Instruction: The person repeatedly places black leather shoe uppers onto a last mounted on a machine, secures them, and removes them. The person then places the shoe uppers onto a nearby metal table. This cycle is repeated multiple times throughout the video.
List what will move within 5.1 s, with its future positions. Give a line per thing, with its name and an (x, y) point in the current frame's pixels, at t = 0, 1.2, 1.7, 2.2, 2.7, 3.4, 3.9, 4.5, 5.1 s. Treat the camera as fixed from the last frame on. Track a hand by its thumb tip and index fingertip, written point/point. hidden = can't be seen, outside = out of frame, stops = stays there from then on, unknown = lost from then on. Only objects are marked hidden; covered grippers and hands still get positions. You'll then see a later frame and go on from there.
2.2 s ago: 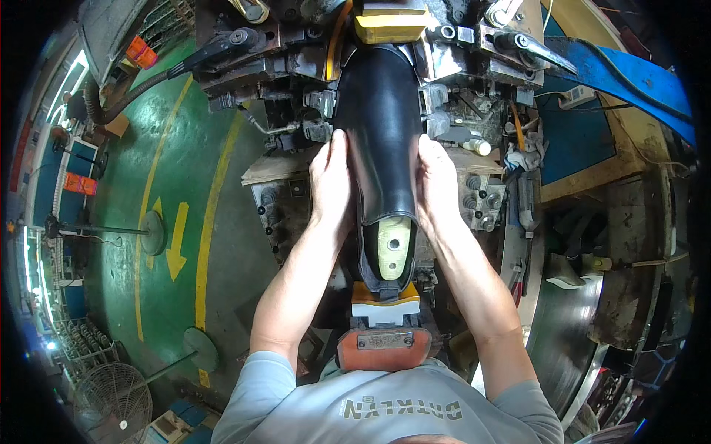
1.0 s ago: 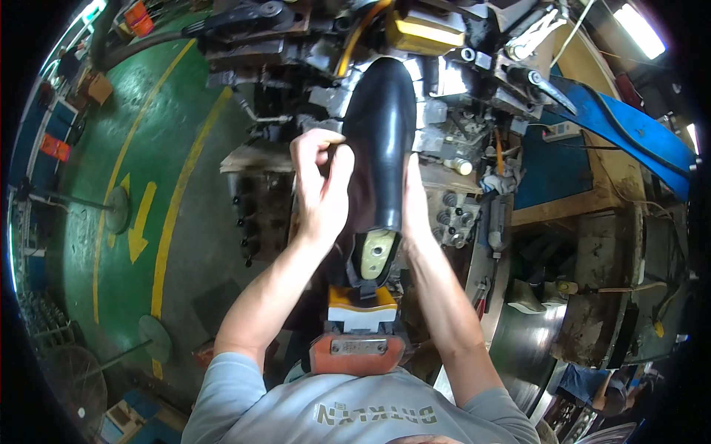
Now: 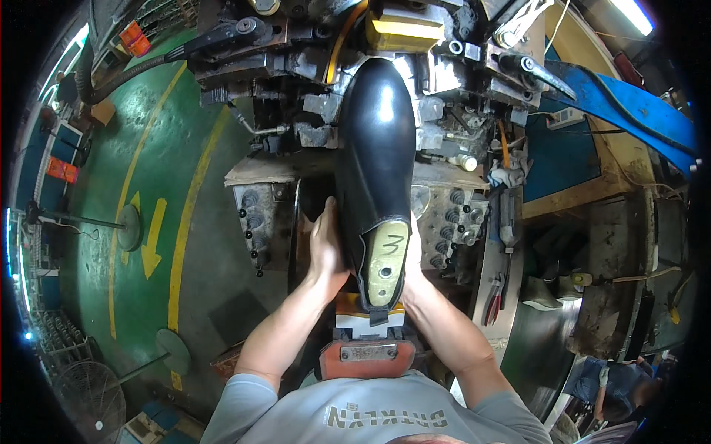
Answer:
black leather boot on a last: (375, 178) (362, 176) (362, 176) (367, 193) (373, 221) (378, 242) stops
black leather boot on a last: hidden hidden hidden hidden hidden hidden hidden (248, 370) (454, 382)
left hand: (326, 201)/(354, 196) (254, 264)/(241, 258) (252, 260)/(239, 241) (333, 179)/(359, 175) (327, 184)/(366, 174) (334, 296)/(326, 286) (342, 321)/(334, 299) (266, 427)/(251, 383) (499, 372)/(509, 362)
right hand: (403, 201)/(371, 197) (456, 262)/(454, 266) (457, 255)/(459, 254) (409, 181)/(376, 174) (403, 188)/(378, 180) (448, 246)/(435, 250) (440, 277)/(429, 280) (476, 327)/(464, 322) (444, 421)/(475, 379)

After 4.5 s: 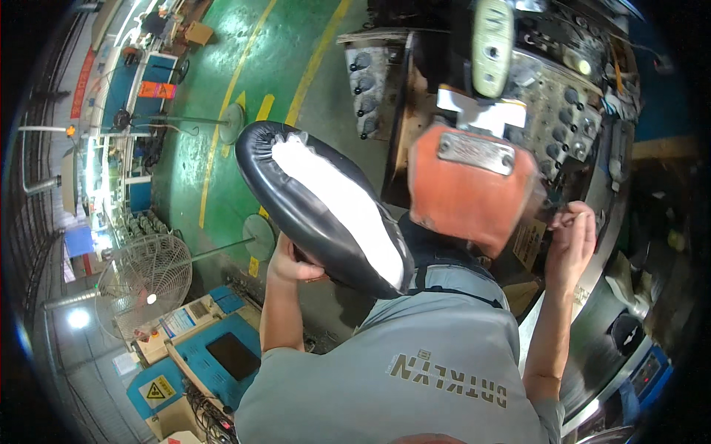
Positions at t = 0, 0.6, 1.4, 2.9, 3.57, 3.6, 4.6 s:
black leather boot on a last: (484, 44) (484, 44) (484, 44) (553, 151) (582, 339) (581, 340) (573, 352)
black leather boot on a last: (324, 211) (517, 259) (568, 289) (522, 423) stops
left hand: (318, 274)/(322, 215) (613, 234)/(614, 255) (573, 247)/(570, 254) (482, 193)/(525, 160) (590, 318)/(584, 315) (592, 315)/(586, 316) (592, 354)/(594, 344)
right hand: (581, 215)/(570, 206) (511, 343)/(562, 296) (591, 327)/(588, 309) (583, 322)/(583, 311) (587, 352)/(584, 331) (588, 353)/(583, 336) (570, 360)/(566, 346)

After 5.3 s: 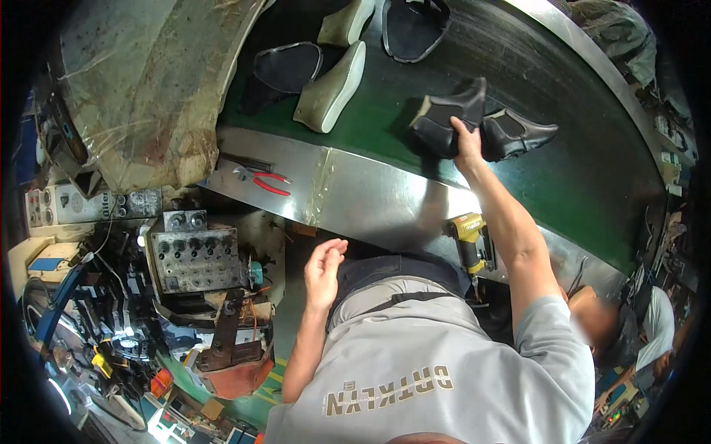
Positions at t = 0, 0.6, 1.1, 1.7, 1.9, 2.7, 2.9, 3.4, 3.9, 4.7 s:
black leather boot on a last: (450, 118) (513, 120) (526, 132) stops
black leather shoe upper: (414, 28) (414, 28) (423, 25) (421, 80) (400, 96) (376, 250) (371, 254) (374, 246) (385, 277) (347, 203)
left hand: (334, 250)/(340, 241) (331, 247)/(338, 241) (325, 229)/(332, 224) (364, 97)/(409, 85) (356, 115)/(384, 96) (306, 265)/(325, 246) (306, 271)/(324, 252) (301, 264)/(326, 245) (305, 280)/(323, 262) (295, 222)/(317, 195)
right hand: (453, 118)/(462, 115) (507, 99)/(510, 99) (432, 42)/(434, 48) (456, 150)/(462, 122) (426, 218)/(419, 192) (451, 243)/(413, 237) (439, 240)/(401, 238) (448, 231)/(403, 235) (456, 253)/(424, 252) (400, 243)/(370, 260)

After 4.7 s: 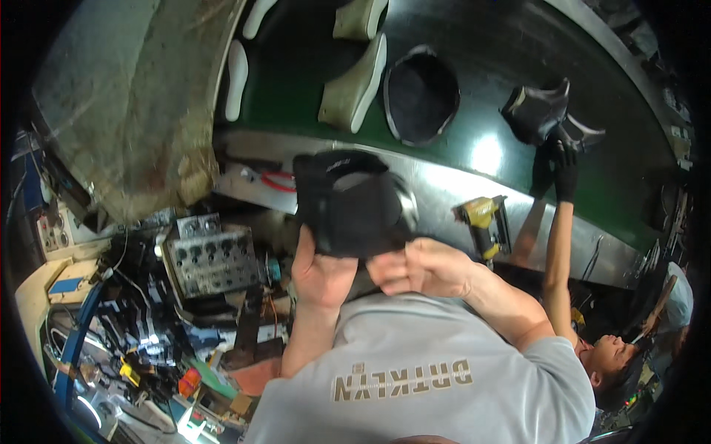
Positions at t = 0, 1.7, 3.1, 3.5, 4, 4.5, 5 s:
black leather shoe upper: (353, 205) (285, 150) (369, 206) (372, 200) (342, 279) (244, 346) (199, 373)
pale green shoe last: (361, 16) (427, 52) (346, 252) (366, 243) (380, 344) (314, 391) (264, 398)
left hand: (302, 228)/(323, 199) (212, 227)/(242, 207) (313, 233)/(324, 217) (313, 232)/(327, 216) (307, 284)/(327, 261) (233, 346)/(246, 349) (198, 383)/(198, 375)
right hand: (409, 244)/(380, 260) (447, 25)/(452, 14) (439, 121)/(423, 122) (421, 108)/(409, 112) (309, 178)/(310, 186) (175, 297)/(190, 295) (165, 348)/(175, 349)

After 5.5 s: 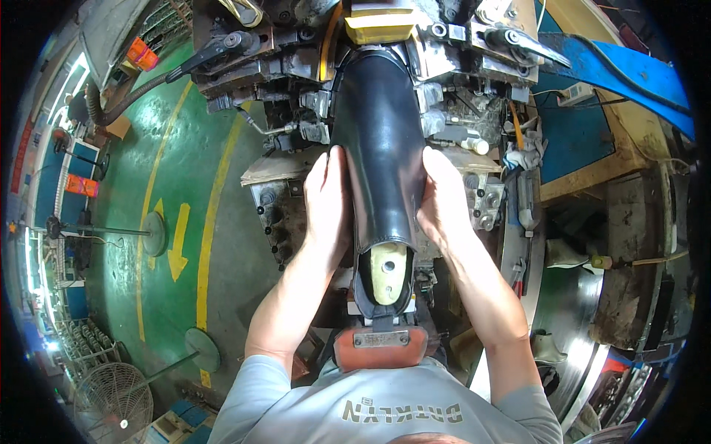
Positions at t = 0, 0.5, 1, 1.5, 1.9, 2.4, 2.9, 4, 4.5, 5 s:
black leather shoe upper: (380, 166) (379, 155) (388, 155) (392, 154) (381, 136) (385, 160) (381, 165) (375, 164) (375, 164) (370, 155)
pale green shoe last: (388, 272) (384, 248) (388, 247) (387, 247) (380, 259) (387, 254) (387, 254) (382, 271) (382, 271) (372, 267)
left hand: (336, 150)/(355, 159) (335, 137)/(355, 141) (336, 140)/(358, 142) (332, 149)/(342, 145) (404, 212)/(409, 207) (340, 185)/(363, 157) (336, 200)/(358, 197) (269, 243)/(273, 247) (318, 190)/(334, 148) (400, 213)/(399, 181)
right hand: (429, 151)/(417, 153) (424, 139)/(409, 137) (424, 139)/(409, 139) (419, 140)/(403, 142) (421, 145)/(386, 147) (416, 190)/(389, 183) (414, 185)/(380, 182) (471, 239)/(459, 243) (468, 241)/(472, 239) (474, 247)/(476, 243)

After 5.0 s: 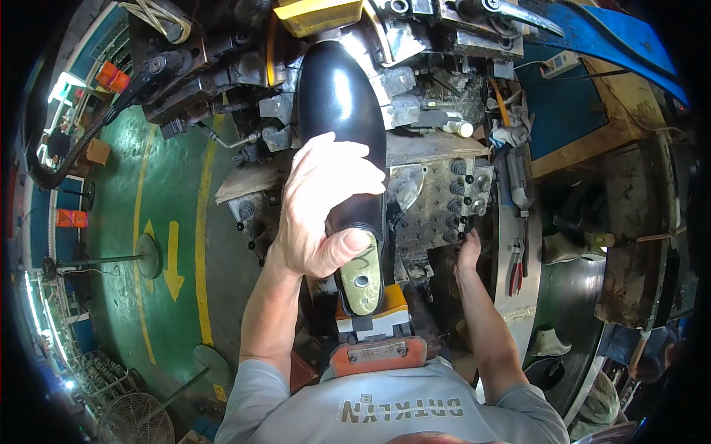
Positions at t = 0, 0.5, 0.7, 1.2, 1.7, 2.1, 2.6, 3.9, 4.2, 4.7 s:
black leather shoe upper: (342, 155) (349, 179) (335, 192) (354, 224) (342, 237) (359, 201) stops
pale green shoe last: (360, 274) (368, 247) (370, 193) (377, 198) (373, 197) (367, 195) (367, 195) hidden hidden hidden
black leather shoe upper: hidden hidden hidden hidden hidden hidden (545, 388) (583, 383) (620, 393) (596, 396)
left hand: (370, 238)/(369, 192) (353, 217)/(367, 203) (284, 197)/(297, 177) (310, 187)/(337, 177) (306, 208)/(330, 211) (324, 286)/(341, 285) (362, 338)/(365, 339) (541, 361)/(533, 364) (575, 387)/(570, 380) (572, 367)/(574, 365)
right hand: (466, 233)/(468, 228) (429, 205)/(418, 200) (392, 180)/(369, 186) (379, 172)/(351, 171) (395, 181)/(368, 184) (462, 233)/(449, 244) (438, 317)/(431, 325) (566, 389)/(569, 381) (586, 393)/(591, 378) (560, 411)/(562, 391)

